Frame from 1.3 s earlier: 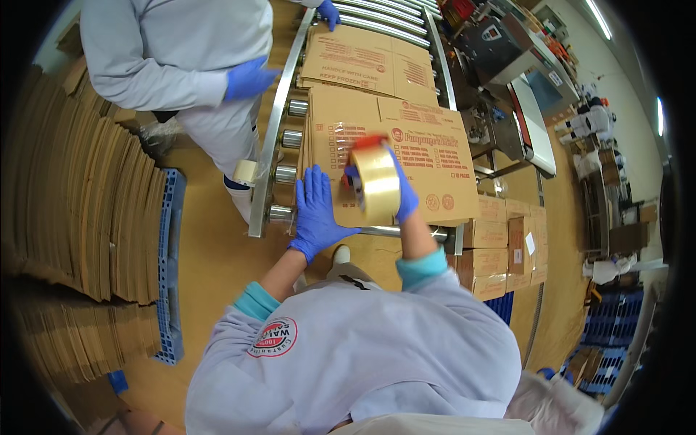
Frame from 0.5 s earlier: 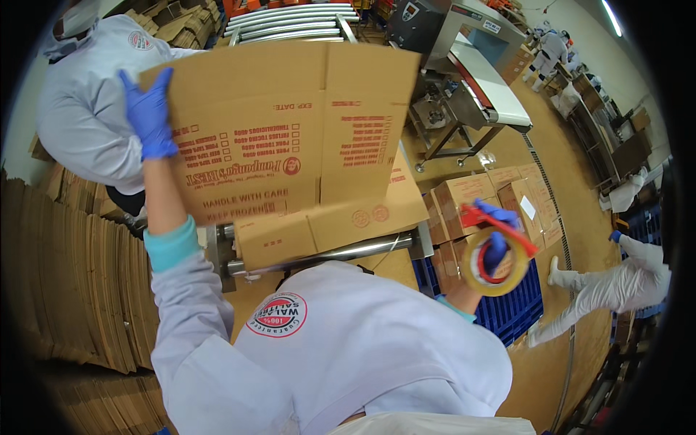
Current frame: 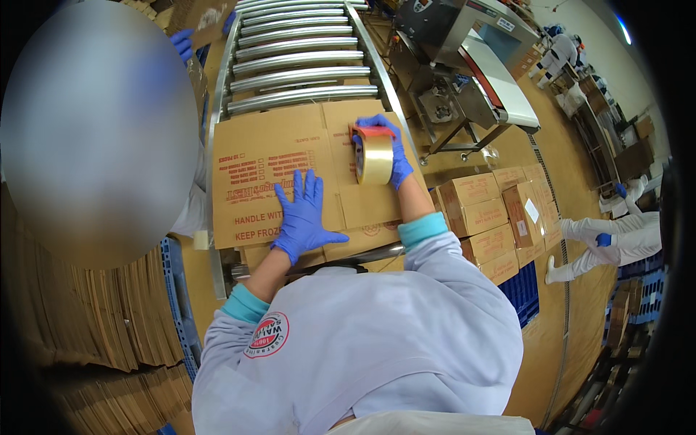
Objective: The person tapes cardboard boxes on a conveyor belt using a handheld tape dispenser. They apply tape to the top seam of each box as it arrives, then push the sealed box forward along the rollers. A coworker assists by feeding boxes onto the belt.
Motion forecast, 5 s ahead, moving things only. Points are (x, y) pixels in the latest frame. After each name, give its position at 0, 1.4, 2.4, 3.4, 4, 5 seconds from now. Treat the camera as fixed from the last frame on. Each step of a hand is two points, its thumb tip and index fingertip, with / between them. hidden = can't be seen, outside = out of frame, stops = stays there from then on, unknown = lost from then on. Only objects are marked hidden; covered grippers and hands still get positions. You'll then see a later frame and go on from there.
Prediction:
red tape dispenser with clear tape roll: (373, 153) (406, 229) (281, 197) (401, 214) (368, 238) (309, 207)
flat cardboard box with red print: (310, 171) (294, 90) stops
flat cardboard box with red print: (348, 240) (322, 191) (318, 195) (305, 189) (308, 188) (284, 92)
left hand: (345, 236)/(316, 178) (281, 247)/(248, 188) (303, 269)/(258, 223) (320, 221)/(287, 161) (332, 253)/(305, 194) (285, 276)/(246, 219)
right hand: (372, 120)/(367, 122) (383, 212)/(392, 197) (273, 196)/(270, 205) (383, 193)/(397, 173) (363, 205)/(356, 206) (285, 191)/(291, 168)

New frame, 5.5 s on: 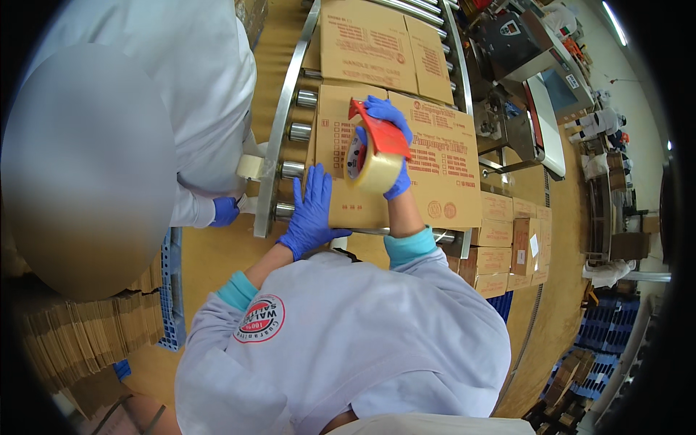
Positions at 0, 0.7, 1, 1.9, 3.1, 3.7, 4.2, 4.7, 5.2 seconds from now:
red tape dispenser with clear tape roll: (375, 151) (377, 160) (450, 224) (441, 153) (475, 232) (472, 255) (453, 226) stops
flat cardboard box with red print: (397, 156) (399, 160) (396, 162) (373, 151) (368, 141) (391, 53) stops
left hand: (348, 231)/(326, 175) (350, 231)/(325, 178) (329, 227)/(334, 189) (381, 217)/(373, 155) (284, 164)/(269, 157) (305, 28)/(298, 32) (329, 220)/(323, 162) unknown
right hand: (360, 123)/(371, 114) (378, 144)/(360, 149) (445, 206)/(439, 191) (434, 130)/(443, 122) (466, 222)/(463, 207) (469, 239)/(466, 223) (460, 209)/(448, 198) stops

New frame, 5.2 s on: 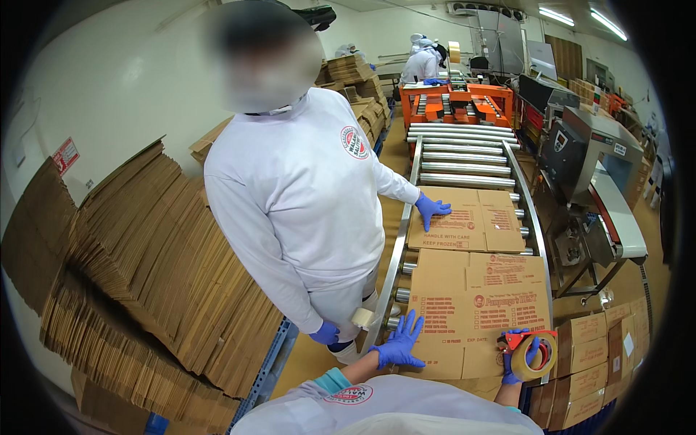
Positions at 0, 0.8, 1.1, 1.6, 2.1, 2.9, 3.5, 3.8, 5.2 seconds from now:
red tape dispenser with clear tape roll: (531, 353) (531, 353) (479, 332) (441, 342) (447, 336) (538, 345) (512, 343) (526, 302) (429, 343)
flat cardboard box with red print: (478, 312) (478, 312) (478, 312) (478, 312) (481, 312) (470, 301) (469, 305) (470, 299) (467, 220)
left hand: (421, 366)/(421, 317) (425, 362)/(419, 311) (423, 388)/(419, 331) (429, 381)/(413, 331) (419, 382)/(414, 334) (474, 321)/(456, 271) (476, 357)/(469, 307) (481, 355)/(474, 307) (377, 267)/(369, 272)
right hand: (537, 336)/(525, 330) (533, 335)/(529, 328) (469, 312)/(479, 299) (443, 310)/(439, 311) (442, 317)/(432, 320) (529, 331)/(539, 317) (514, 311)/(509, 311) (525, 285)/(514, 294) (411, 367)/(388, 355)

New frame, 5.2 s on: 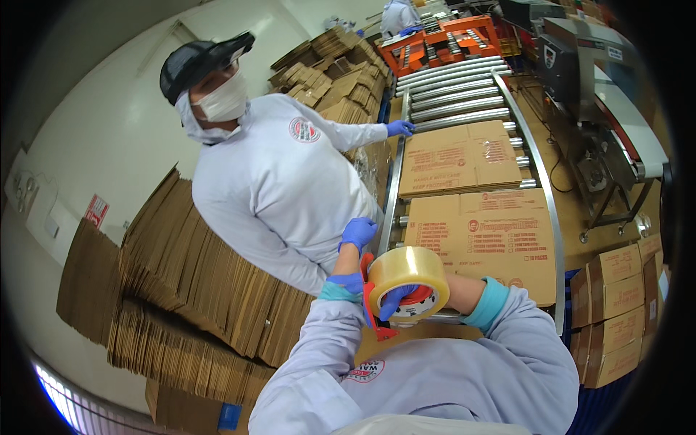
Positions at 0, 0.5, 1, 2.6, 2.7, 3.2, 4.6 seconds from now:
red tape dispenser with clear tape roll: (402, 287) (474, 272) (497, 197) (505, 262) stops
left hand: (378, 224)/(374, 230) (364, 169)/(376, 174) (477, 284)/(481, 265) (430, 303)/(422, 269) (430, 304)/(421, 269) unknown
right hand: (388, 312)/(363, 301) (459, 295)/(414, 259) (501, 175)/(486, 168) (506, 246)/(490, 238) stops

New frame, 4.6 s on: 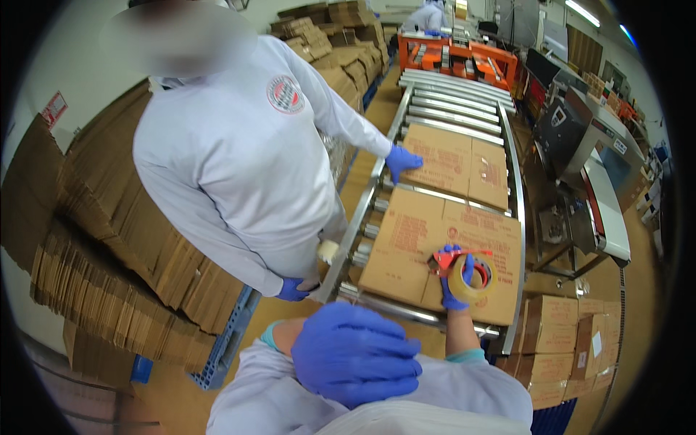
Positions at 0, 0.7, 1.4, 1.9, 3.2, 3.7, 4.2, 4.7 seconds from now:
red tape dispenser with clear tape roll: (469, 274) (469, 272) (464, 269) (466, 247) (416, 256) (466, 284) (476, 290) (475, 289)
left hand: (385, 394)/(409, 377) (378, 274)/(363, 249) (399, 194)/(389, 178) (391, 305)/(381, 254) (403, 306)/(386, 259) (398, 301)/(379, 253) (400, 300)/(382, 252) (405, 297)/(402, 247)
right hand: (470, 257)/(458, 248) (470, 256)/(456, 245) (463, 252)/(452, 245) (456, 229)/(458, 220) (414, 237)/(409, 239) (457, 275)/(450, 268) (473, 279)/(464, 272) (471, 278)/(462, 270)

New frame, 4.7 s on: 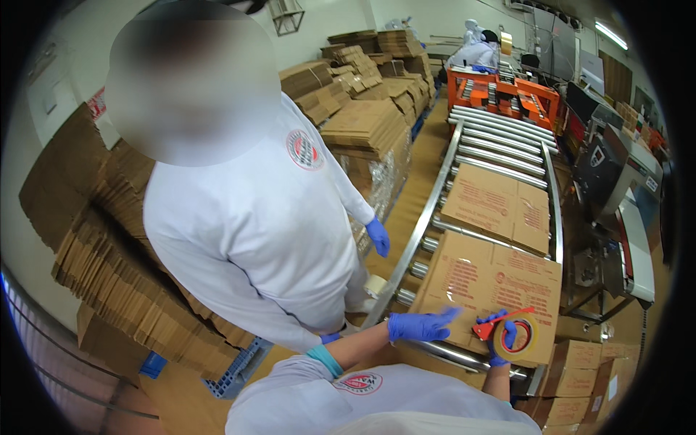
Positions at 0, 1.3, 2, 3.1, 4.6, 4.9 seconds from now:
red tape dispenser with clear tape roll: (511, 333) (571, 406) (526, 290) (584, 387) (479, 328) (473, 285)
flat cardboard box with red print: (487, 296) (504, 254) (490, 293) (522, 257) (491, 211) hidden
left hand: (447, 337)/(450, 288) (461, 205)/(464, 184) (485, 346)/(487, 298) (515, 280)/(536, 262) (439, 348)/(435, 299) (436, 350)/(429, 300)
right hand: (509, 322)/(502, 315) (584, 387)/(582, 371) (532, 263)/(528, 261) (583, 371)/(586, 362) (471, 312)/(475, 304) (464, 266)/(474, 256)

